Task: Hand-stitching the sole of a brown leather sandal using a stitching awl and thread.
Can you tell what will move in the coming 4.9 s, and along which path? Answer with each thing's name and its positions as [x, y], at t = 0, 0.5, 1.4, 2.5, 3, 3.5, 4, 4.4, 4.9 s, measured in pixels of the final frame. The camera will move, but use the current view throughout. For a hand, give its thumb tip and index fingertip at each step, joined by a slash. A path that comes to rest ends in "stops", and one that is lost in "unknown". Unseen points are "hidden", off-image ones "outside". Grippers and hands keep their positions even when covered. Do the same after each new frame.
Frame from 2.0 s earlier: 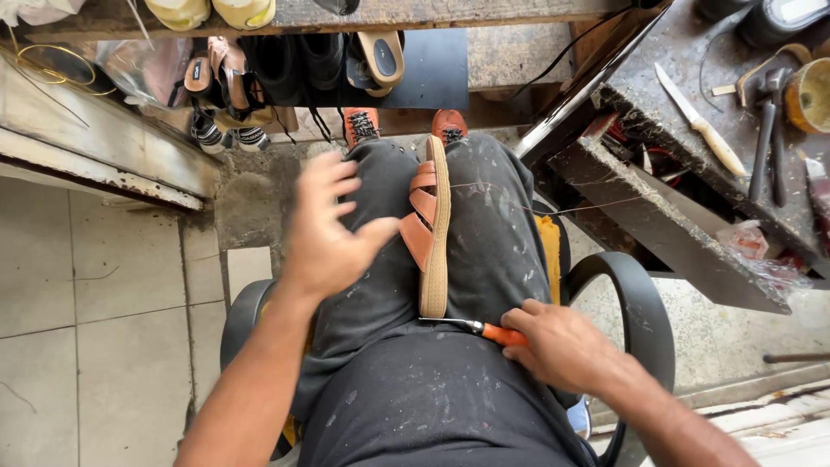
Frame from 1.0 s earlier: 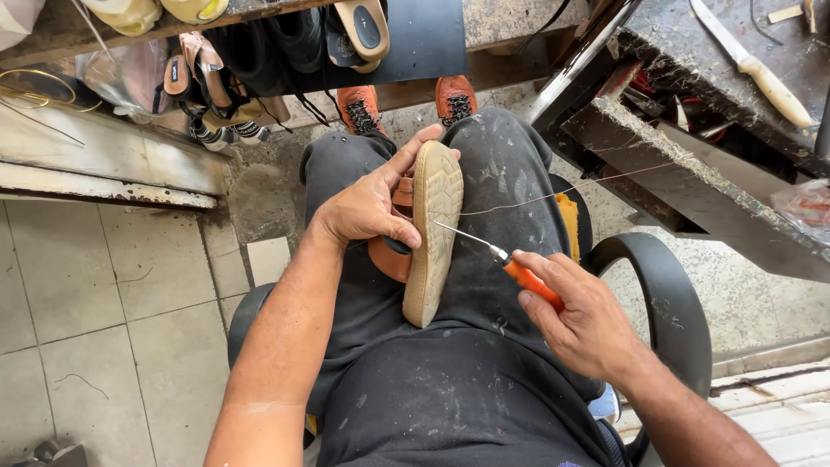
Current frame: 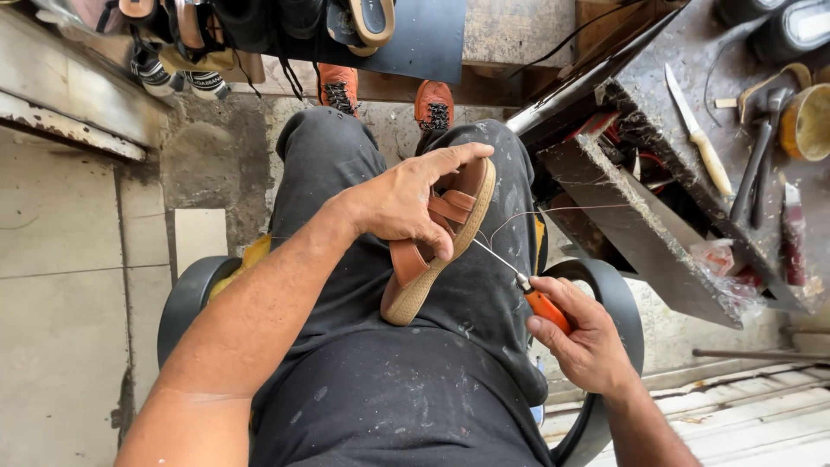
brown leather sandal: [441, 240] [435, 239] [433, 237] [425, 235] [426, 229] [425, 229] [420, 231] stops
orange-handled stitching awl: [532, 293] [528, 291] [524, 290] [509, 284] [481, 275] [482, 276] [484, 279] [497, 279] [515, 272]
thin stitching thread: [545, 210] [540, 212] [537, 211] [535, 212] [534, 214] [534, 214] [529, 214] [528, 214] [527, 208]
left hand: [445, 259]/[492, 150] [442, 258]/[487, 149] [440, 255]/[484, 146] [434, 245]/[474, 141] [410, 230]/[449, 134] [409, 231]/[448, 134] [408, 235]/[447, 136] [412, 242]/[452, 141] [423, 252]/[453, 152]
right hand: [530, 322]/[529, 284] [525, 319]/[526, 283] [518, 317]/[520, 280] [510, 307]/[508, 271] [487, 297]/[483, 264] [487, 299]/[483, 266] [488, 302]/[482, 269] [506, 302]/[492, 267] [529, 292]/[511, 260]

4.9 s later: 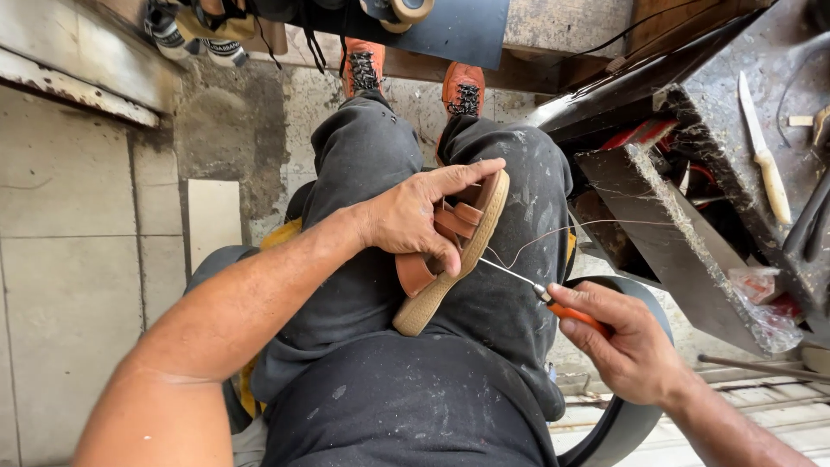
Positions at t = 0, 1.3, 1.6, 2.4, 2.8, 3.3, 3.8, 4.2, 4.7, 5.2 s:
brown leather sandal: [454, 250] [441, 230] [442, 230] [443, 230] [443, 227] [445, 227] [461, 242] [471, 251] [462, 236] [455, 234]
orange-handled stitching awl: [551, 301] [521, 281] [524, 288] [515, 279] [512, 271] [508, 273] [530, 294] [546, 293] [533, 271] [537, 261]
thin stitching thread: [568, 227] [538, 208] [539, 209] [541, 212] [541, 210] [545, 210] [565, 224] [576, 245] [567, 234] [557, 237]
left hand: [456, 274]/[497, 165] [445, 270]/[483, 158] [445, 270]/[483, 158] [443, 269]/[482, 155] [441, 265]/[481, 155] [444, 265]/[482, 153] [434, 291]/[389, 170] [460, 300]/[419, 191] [455, 239]/[434, 163] [456, 247]/[443, 167]
right hand: [565, 323]/[548, 288] [533, 307]/[521, 273] [531, 310]/[519, 279] [530, 304]/[517, 270] [523, 298]/[512, 267] [521, 297]/[508, 266] [540, 321]/[527, 280] [555, 325]/[548, 279] [546, 310]/[531, 273] [537, 289]/[516, 257]

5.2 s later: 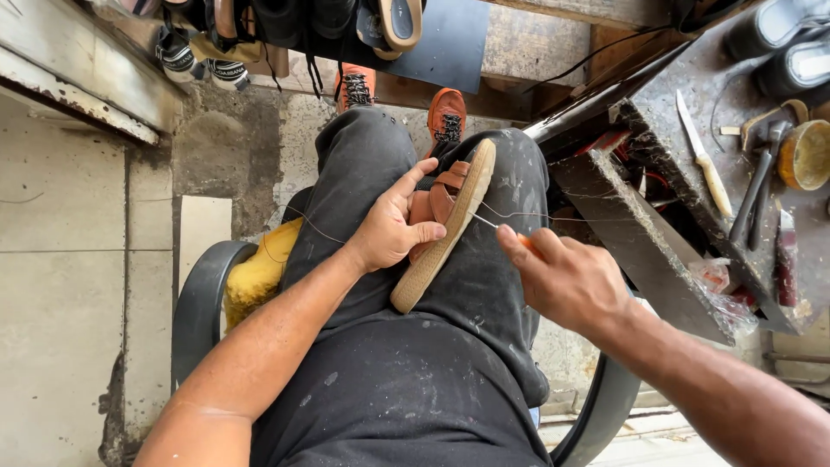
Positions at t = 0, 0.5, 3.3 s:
brown leather sandal: [444, 226] [464, 234] [477, 232]
thin stitching thread: [532, 215] [351, 250] [360, 236]
left hand: [445, 236]/[433, 167] [458, 281]/[437, 195] [49, 261]/[50, 156]
right hand: [517, 262]/[498, 234] [487, 239]/[498, 228] [506, 245]/[507, 239]

